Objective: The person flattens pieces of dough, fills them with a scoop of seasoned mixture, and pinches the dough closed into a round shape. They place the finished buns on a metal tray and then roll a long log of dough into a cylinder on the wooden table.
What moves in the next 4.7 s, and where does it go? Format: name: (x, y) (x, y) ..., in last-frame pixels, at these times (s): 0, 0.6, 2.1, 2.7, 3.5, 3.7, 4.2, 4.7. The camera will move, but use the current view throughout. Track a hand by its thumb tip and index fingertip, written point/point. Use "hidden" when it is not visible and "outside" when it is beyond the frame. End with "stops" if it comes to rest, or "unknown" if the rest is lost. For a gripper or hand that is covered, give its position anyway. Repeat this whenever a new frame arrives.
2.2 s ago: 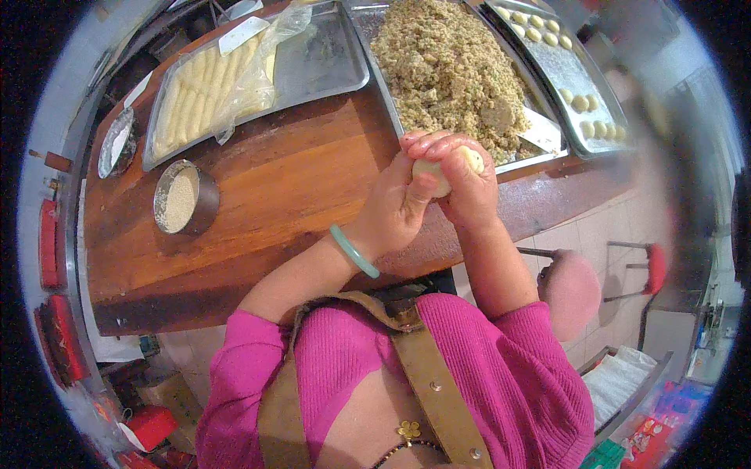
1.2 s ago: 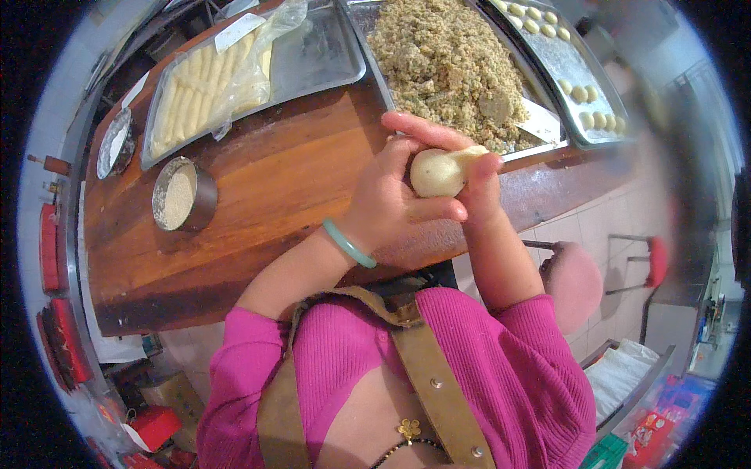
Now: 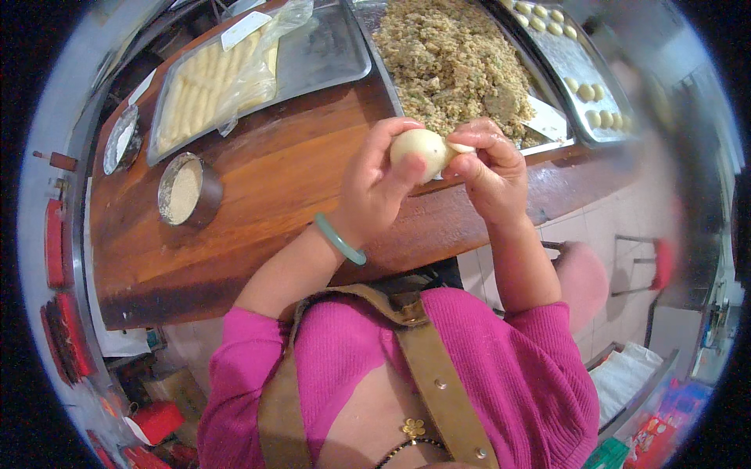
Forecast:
round filled dough bun: (419, 154) (399, 155) (374, 154) (374, 164) (398, 172) (417, 156) (486, 146) (611, 105)
small dough scrap: (461, 148) (433, 139) (408, 153) (402, 165) (408, 201) (409, 207) stops
left hand: (434, 181)/(416, 125) (384, 131)/(410, 136) (335, 133)/(376, 140) (353, 133)/(377, 155) (373, 138)/(396, 146) (395, 167)/(391, 162) (447, 165)/(452, 157) (498, 234)/(506, 216)
right hand: (453, 160)/(450, 141) (428, 146)/(429, 142) (394, 162)/(399, 149) (388, 170)/(387, 160) (416, 181)/(397, 158) (430, 173)/(424, 137) (496, 165)/(495, 134) (611, 111)/(617, 106)

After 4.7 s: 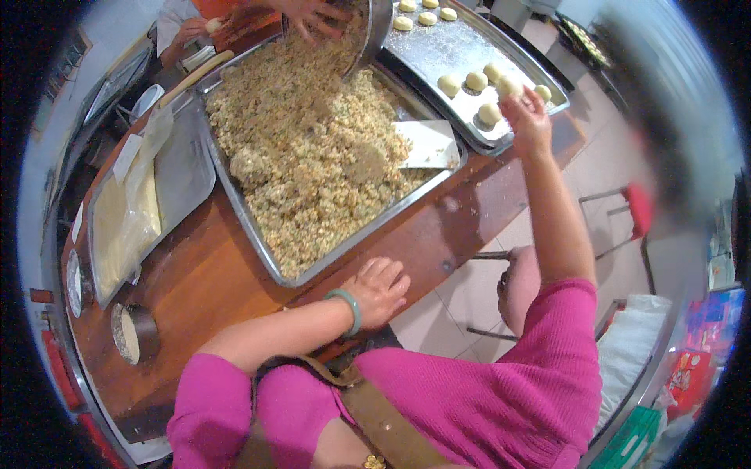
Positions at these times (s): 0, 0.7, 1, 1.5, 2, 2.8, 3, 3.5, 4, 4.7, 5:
round filled dough bun: (509, 88) (515, 73) stops
long dough log: (149, 199) (149, 199) (149, 199) (149, 199) (149, 199) (119, 167) (85, 147) (134, 296) (276, 344) (243, 349) (267, 336)
clear plastic sheet: (131, 197) (131, 197) (131, 197) (131, 197) (123, 213) (121, 224) (109, 231) (104, 282) stops
left hand: (402, 302)/(404, 282) (399, 304)/(404, 289) (414, 289)/(416, 276) (214, 254)/(205, 236) (98, 235)/(101, 234) (104, 267)/(108, 273) (97, 260)/(97, 264) (195, 297)/(151, 253) (222, 375)/(199, 350) (177, 379)/(159, 372) (228, 378)/(205, 353)
right hand: (511, 97)/(519, 86) (531, 50)/(533, 34) (454, 93)/(448, 73) (237, 225)/(228, 214) (172, 206)/(178, 195) (114, 121)/(121, 116) unknown

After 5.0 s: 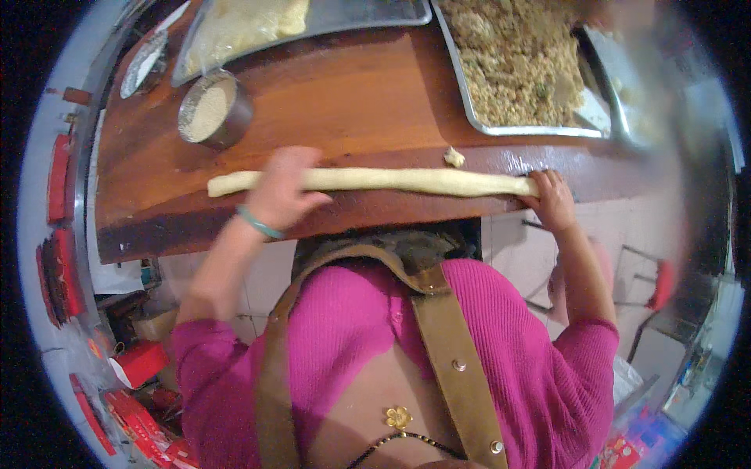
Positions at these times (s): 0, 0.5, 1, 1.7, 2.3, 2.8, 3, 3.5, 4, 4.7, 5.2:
long dough log: (375, 179) (374, 178) (389, 179) (404, 181) (444, 191) (403, 179) (386, 178) (388, 180) (400, 191) (398, 177) (333, 175)
left hand: (321, 197)/(316, 156) (456, 195)/(443, 170) (530, 209)/(530, 163) (486, 216)/(475, 198) (411, 201)/(421, 189) (255, 196)/(241, 165) (249, 193)/(232, 174) (233, 199)/(220, 182) (308, 206)/(310, 165) (378, 188)/(376, 152) (511, 182)/(520, 159)
right hand: (528, 198)/(533, 176) (537, 199)/(541, 174) (517, 191)/(530, 155) (587, 152)/(578, 159) (637, 172)/(626, 176) (569, 172)/(576, 164) (462, 194)/(461, 176) (425, 193)/(434, 172) (514, 164)/(517, 153) (539, 181)/(542, 161) (517, 170)/(477, 150)

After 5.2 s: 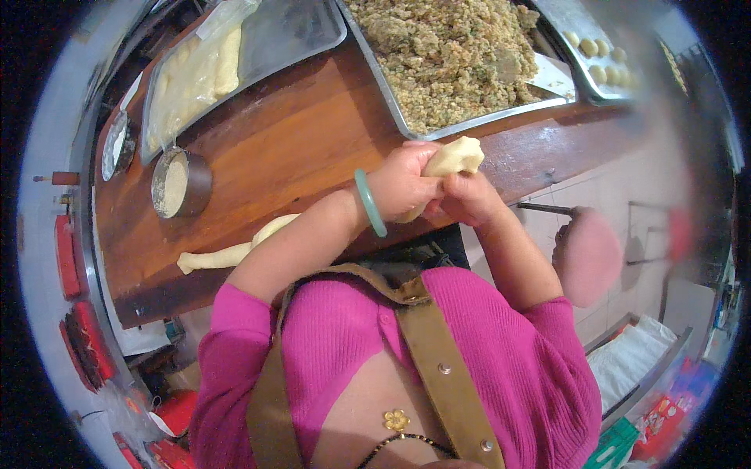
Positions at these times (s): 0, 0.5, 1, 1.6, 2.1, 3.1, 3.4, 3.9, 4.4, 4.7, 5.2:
long dough log: (287, 223) (288, 224) (293, 223) (336, 217) stops
piece of dough for a wrapper: hidden hidden (469, 118) (388, 153) (339, 159) hidden hidden hidden (329, 167) (330, 127) (347, 131)
left hand: (453, 191)/(463, 161) (426, 157)/(444, 146) (461, 191)/(470, 177) (397, 161)/(396, 143) (339, 164)/(336, 145) (369, 175)/(360, 125) (370, 156)/(354, 111) (374, 168)/(364, 120) (321, 163)/(315, 156) (321, 132)/(315, 123) (352, 123)/(365, 114)
right hand: (450, 179)/(414, 163) (426, 148)/(423, 137) (463, 134)/(478, 112) (401, 164)/(400, 144) (387, 169)/(389, 161) (394, 164)/(393, 157) (424, 109)/(420, 92) (428, 85)/(439, 65) (450, 54)/(457, 51) (466, 44)/(465, 43) (455, 49)/(461, 42)

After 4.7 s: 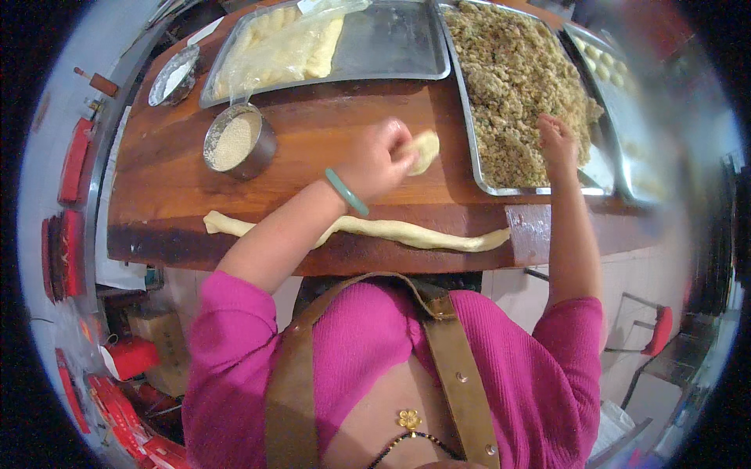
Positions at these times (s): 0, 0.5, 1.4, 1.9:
piece of dough for a wrapper: (421, 152) (436, 161) (483, 151) (510, 127)
left hand: (412, 153)/(409, 143) (446, 157)/(454, 153) (489, 146)/(498, 139) (512, 103)/(513, 97)
right hand: (542, 120)/(540, 117) (534, 121)/(537, 115) (534, 116)/(529, 122) (512, 140)/(517, 122)

